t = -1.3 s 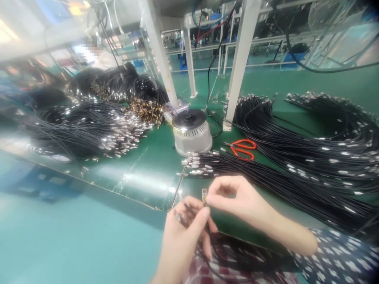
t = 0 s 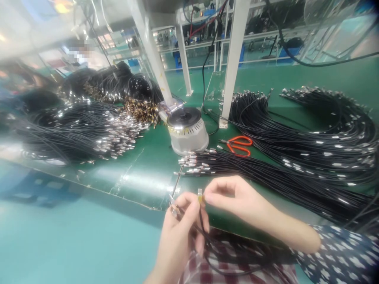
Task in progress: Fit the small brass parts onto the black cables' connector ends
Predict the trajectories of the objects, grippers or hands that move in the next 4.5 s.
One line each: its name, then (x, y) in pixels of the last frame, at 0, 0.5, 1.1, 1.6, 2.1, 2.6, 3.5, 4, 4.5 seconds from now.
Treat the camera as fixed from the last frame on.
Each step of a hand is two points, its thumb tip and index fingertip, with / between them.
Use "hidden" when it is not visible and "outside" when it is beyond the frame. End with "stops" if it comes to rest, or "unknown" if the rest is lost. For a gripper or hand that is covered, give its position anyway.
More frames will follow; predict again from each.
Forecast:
left hand: (201, 199)/(202, 211) (204, 202)/(204, 212) (208, 204)/(202, 210) (207, 204)/(206, 213) (209, 203)/(203, 210) (205, 196)/(207, 205) (212, 212)/(213, 215) (216, 214)/(218, 217) (218, 219)/(217, 221)
right hand: (204, 198)/(205, 205) (200, 196)/(205, 207) (199, 198)/(208, 207) (198, 200)/(202, 206) (202, 184)/(200, 194) (197, 189)/(203, 197) (195, 211)/(197, 214) (193, 192)/(184, 198) (191, 191)/(191, 207)

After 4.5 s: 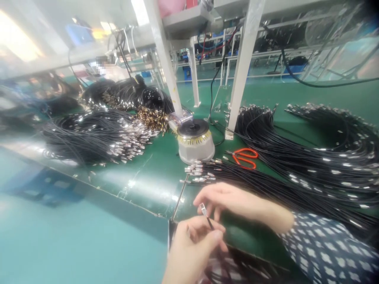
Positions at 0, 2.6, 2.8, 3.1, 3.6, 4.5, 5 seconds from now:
bunch of black cables with silver connectors: (209, 222) hidden (207, 212) (208, 213) (213, 221) (215, 224) (212, 223)
small brass-colored piece: hidden hidden hidden (207, 180) (214, 215) stops
right hand: (197, 200)/(197, 217) (208, 122)/(209, 120) (207, 124)/(206, 119) (209, 181)/(209, 181) (215, 214)/(221, 221) (215, 215)/(222, 222) (217, 212)/(221, 222)

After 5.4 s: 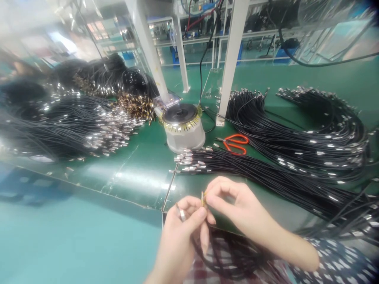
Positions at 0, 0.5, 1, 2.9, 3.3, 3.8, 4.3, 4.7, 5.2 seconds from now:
bunch of black cables with silver connectors: (205, 216) (205, 214) (206, 221) (211, 227) (200, 215) (203, 214) (202, 216) (202, 219) (200, 220)
small brass-colored piece: (203, 193) (202, 194) (199, 192) hidden (206, 184) (204, 202) stops
left hand: (208, 206)/(205, 213) (212, 210)/(207, 210) (209, 209)/(208, 221) (220, 231)/(215, 229) (210, 216)/(206, 217) (213, 212)/(206, 215) (211, 214)/(205, 216) (208, 212)/(205, 218) (203, 207)/(201, 217)
right hand: (206, 198)/(213, 210) (206, 199)/(211, 209) (200, 204)/(205, 210) unknown

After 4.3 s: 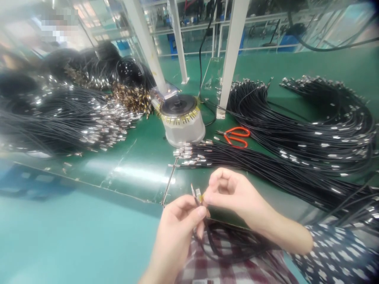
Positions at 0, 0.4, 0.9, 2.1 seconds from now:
left hand: (211, 207)/(205, 210) (208, 206)/(205, 211) (203, 201)/(200, 211) (211, 210)/(202, 209)

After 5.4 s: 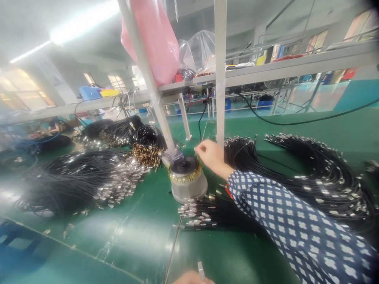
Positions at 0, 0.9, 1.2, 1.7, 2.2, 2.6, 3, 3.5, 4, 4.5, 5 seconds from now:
bunch of black cables with silver connectors: hidden hidden (209, 282) outside outside outside outside outside outside outside outside
small brass-colored piece: hidden (199, 217) (212, 269) (210, 278) (210, 278) (210, 280) (209, 277) (209, 274) (210, 274) hidden hidden
small brass-colored piece: hidden hidden (204, 253) (204, 261) (207, 259) (207, 261) (207, 260) (207, 257) (208, 255) (200, 253) hidden
right hand: (196, 150)/(197, 148) (199, 213)/(199, 213) (213, 273)/(217, 279) (210, 278)/outside (210, 277)/outside (210, 276)/outside (213, 271)/outside (210, 269)/outside (212, 269)/(216, 283) (205, 266)/(209, 282) (227, 225)/(225, 221)

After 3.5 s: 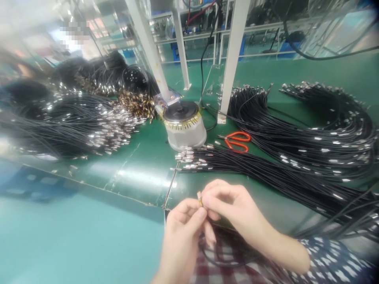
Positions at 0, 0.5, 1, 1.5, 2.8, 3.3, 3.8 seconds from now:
bunch of black cables with silver connectors: (202, 211) (203, 212) (202, 214) (189, 230) hidden hidden hidden
left hand: (209, 207)/(208, 215) (212, 206)/(205, 209) (208, 204)/(207, 213) (183, 208)/(189, 221) unknown
right hand: (202, 199)/(215, 220) (203, 199)/(206, 209) (197, 197)/(200, 207) (221, 169)/(218, 166) (269, 184)/(265, 161) (281, 179)/(263, 158) (320, 184)/(324, 159)

